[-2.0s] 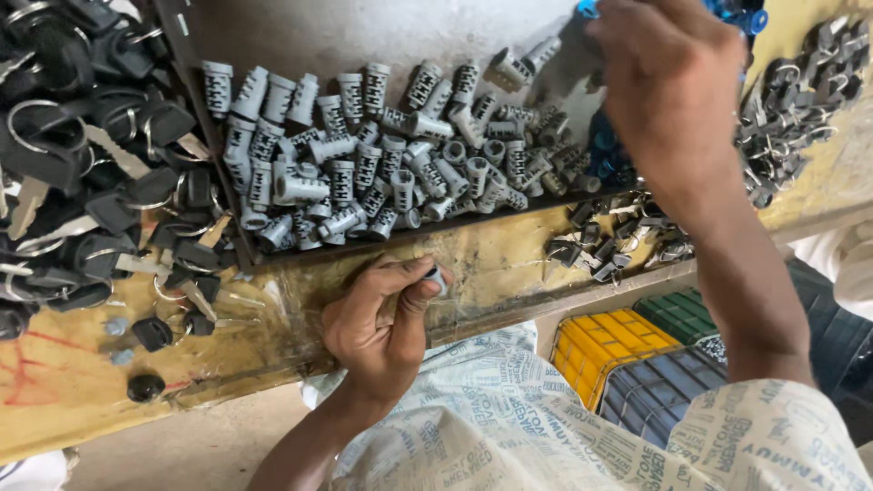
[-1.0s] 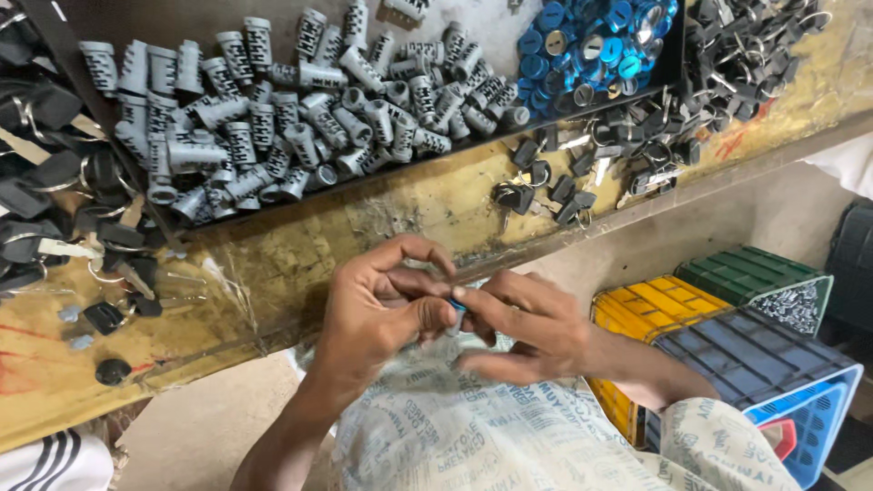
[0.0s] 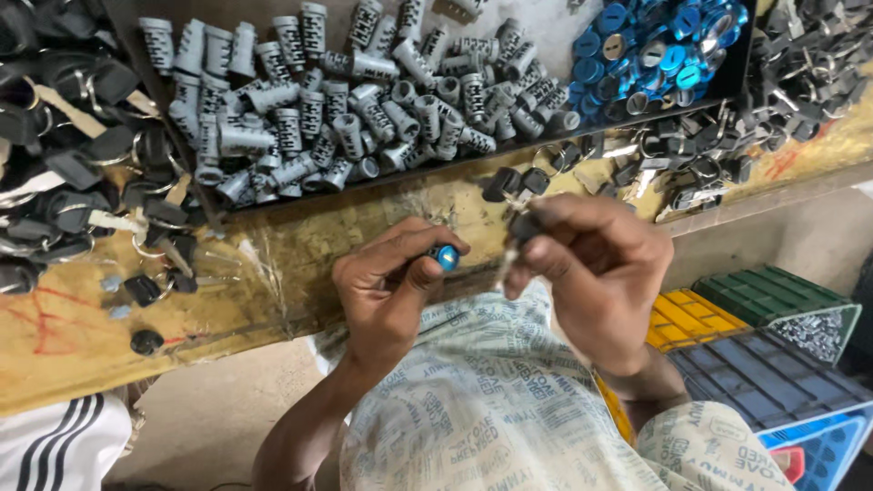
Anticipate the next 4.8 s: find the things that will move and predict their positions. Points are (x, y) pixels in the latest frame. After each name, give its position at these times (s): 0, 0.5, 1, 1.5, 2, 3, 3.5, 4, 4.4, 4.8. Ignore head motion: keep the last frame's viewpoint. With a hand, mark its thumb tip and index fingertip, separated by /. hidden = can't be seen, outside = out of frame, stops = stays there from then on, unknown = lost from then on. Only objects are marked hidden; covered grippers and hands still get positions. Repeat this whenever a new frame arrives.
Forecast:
grey lock cylinder: (439, 259) (427, 270) (468, 236) (447, 216) stops
blue lock cap: (446, 255) (434, 268) (477, 234) (462, 211) stops
black-headed keys on a ring: (521, 229) (458, 258) (497, 223) (481, 192) stops
left hand: (444, 256)/(453, 243) (425, 261)/(434, 244) (462, 241)/(476, 219) (425, 221)/(421, 205) (426, 220)/(429, 214) (416, 256)/(423, 250) (388, 225)/(395, 225) (388, 236)/(398, 239) (405, 231)/(417, 233) (445, 223)/(449, 220)
right hand: (531, 239)/(541, 205) (465, 276)/(490, 272) (588, 101)/(586, 123) outside outside (440, 251)/(432, 248) unknown

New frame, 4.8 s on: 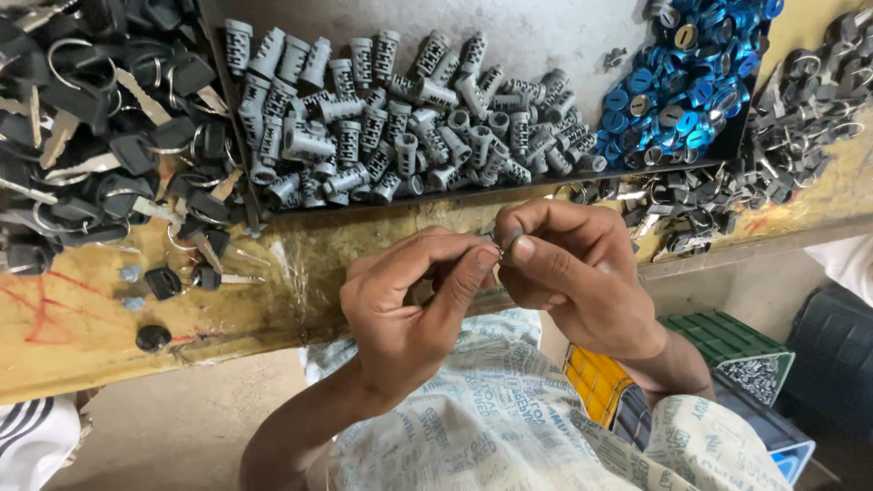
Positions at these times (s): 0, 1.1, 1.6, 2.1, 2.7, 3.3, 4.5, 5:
left hand: (488, 249)/(488, 246) (433, 246)/(442, 251) (441, 237)/(433, 231) (443, 240)/(437, 236) (440, 245)/(456, 238) (457, 248)/(469, 242) (437, 253)/(446, 262) (481, 255)/(490, 276)
right hand: (527, 241)/(509, 245) (499, 112)/(500, 112) outside outside (464, 246)/(480, 240) (487, 251)/(505, 250) outside (521, 260)/(524, 229)

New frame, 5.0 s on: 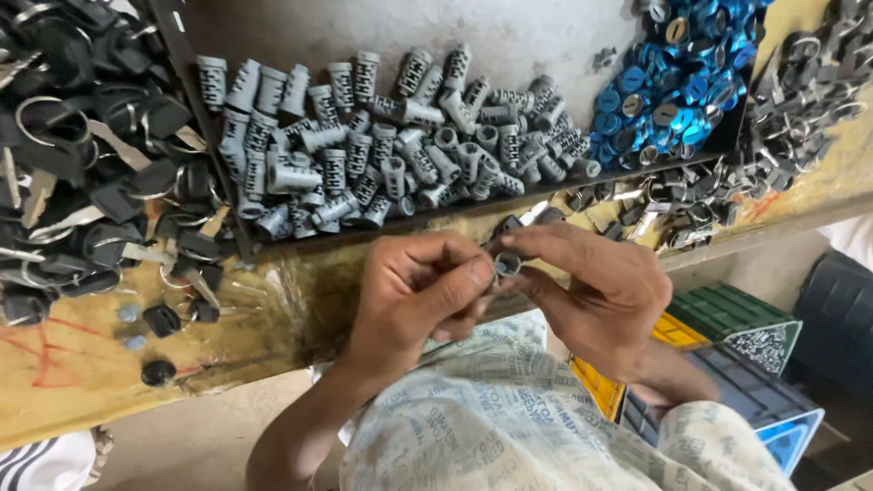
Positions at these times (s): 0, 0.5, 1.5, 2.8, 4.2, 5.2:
grey lock cylinder: (475, 251) (475, 251) (475, 251) (475, 251) (488, 233) (487, 253)
grey lock cylinder: (507, 265) (503, 268) (443, 263) (444, 256) (451, 278) hidden
left hand: (475, 271)/(485, 290) (486, 268)/(486, 273) (437, 259)/(435, 257) (441, 256)/(441, 248) (463, 283)/(462, 259) (464, 274)/(472, 270)
right hand: (517, 269)/(517, 239) (512, 273)/(519, 246) (624, 114)/(630, 101) (569, 33)/(556, 27) (524, 257)/(511, 220) (484, 270)/(504, 263)

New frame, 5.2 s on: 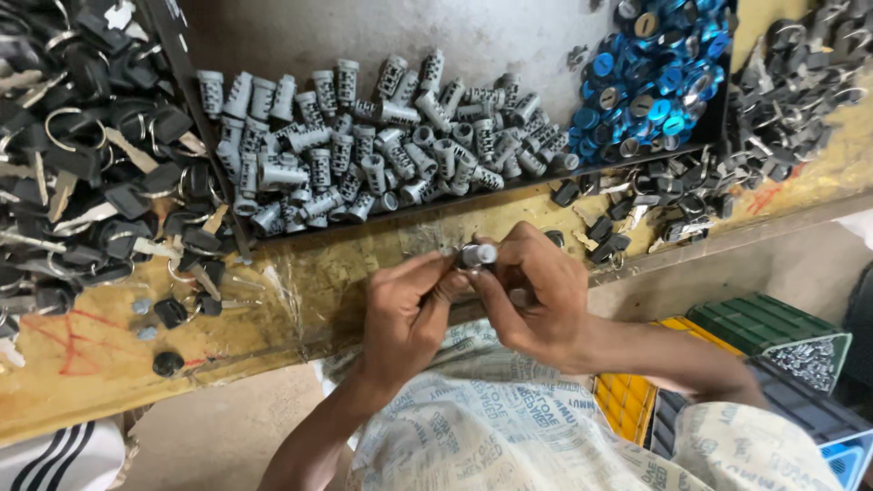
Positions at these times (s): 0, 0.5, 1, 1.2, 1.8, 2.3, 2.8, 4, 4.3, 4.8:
left hand: (457, 275)/(465, 271) (462, 273)/(469, 275) (464, 272)/(467, 276) (468, 272)/(473, 270) (447, 259)/(455, 258) (442, 261)/(449, 264) (453, 268)/(460, 274) (429, 254)/(435, 257) (440, 258)/(446, 257) (437, 253)/(443, 254)

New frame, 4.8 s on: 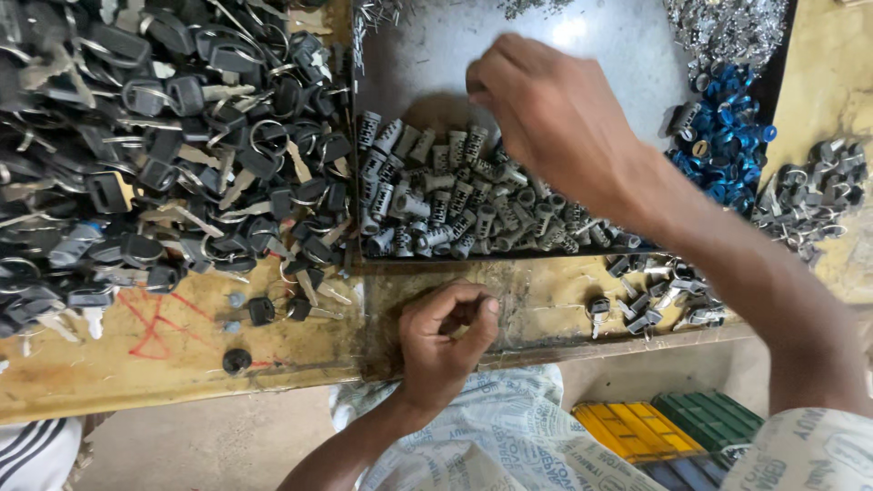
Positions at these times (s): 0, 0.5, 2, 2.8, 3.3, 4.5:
grey lock cylinder: hidden hidden (590, 178) (604, 145) (579, 323) (554, 329)
left hand: (493, 303)/(495, 305) (512, 314)/(525, 318) (508, 316)/(512, 311) (499, 302)/(506, 313) (561, 318)/(563, 326) (554, 342)/(548, 327)
right hand: (489, 100)/(485, 93) (532, 317)/(555, 315) (604, 205)/(596, 196) (612, 143)/(602, 140) (581, 325)/(590, 299) (539, 344)/(556, 322)

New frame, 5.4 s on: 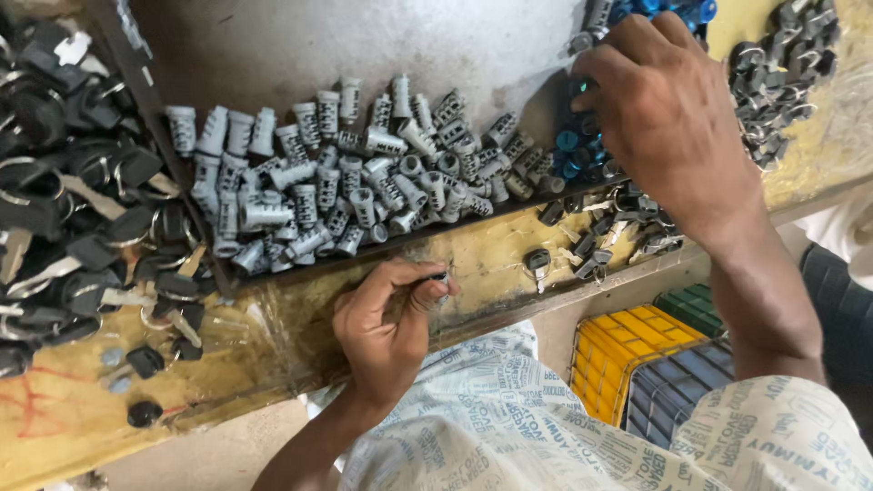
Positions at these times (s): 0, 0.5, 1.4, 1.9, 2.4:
grey lock cylinder: (439, 277) (438, 278) (466, 335) (462, 316) (431, 299)
blue lock cap: hidden (505, 38) (481, 334) (473, 311) (441, 294)
left hand: (441, 278)/(439, 275) (439, 276)/(437, 272) (470, 337)/(457, 314) (472, 312)/(475, 303) (439, 296)/(442, 282)
right hand: (582, 95)/(589, 80) (540, 67)/(552, 45) (475, 357)/(485, 318) (493, 318)/(504, 292) (514, 280)/(529, 241)

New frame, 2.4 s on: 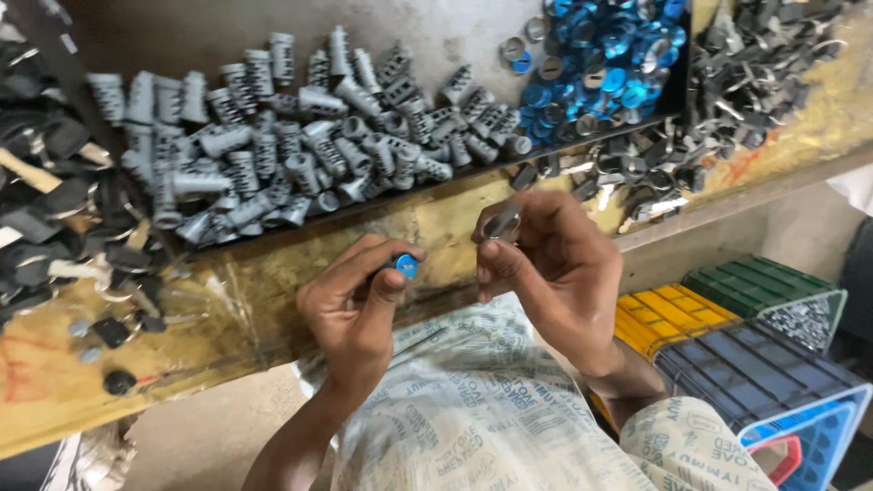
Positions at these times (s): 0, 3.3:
left hand: (403, 267)/(414, 253) (429, 253)/(429, 237)
right hand: (484, 249)/(500, 206) (458, 196)/(436, 207)

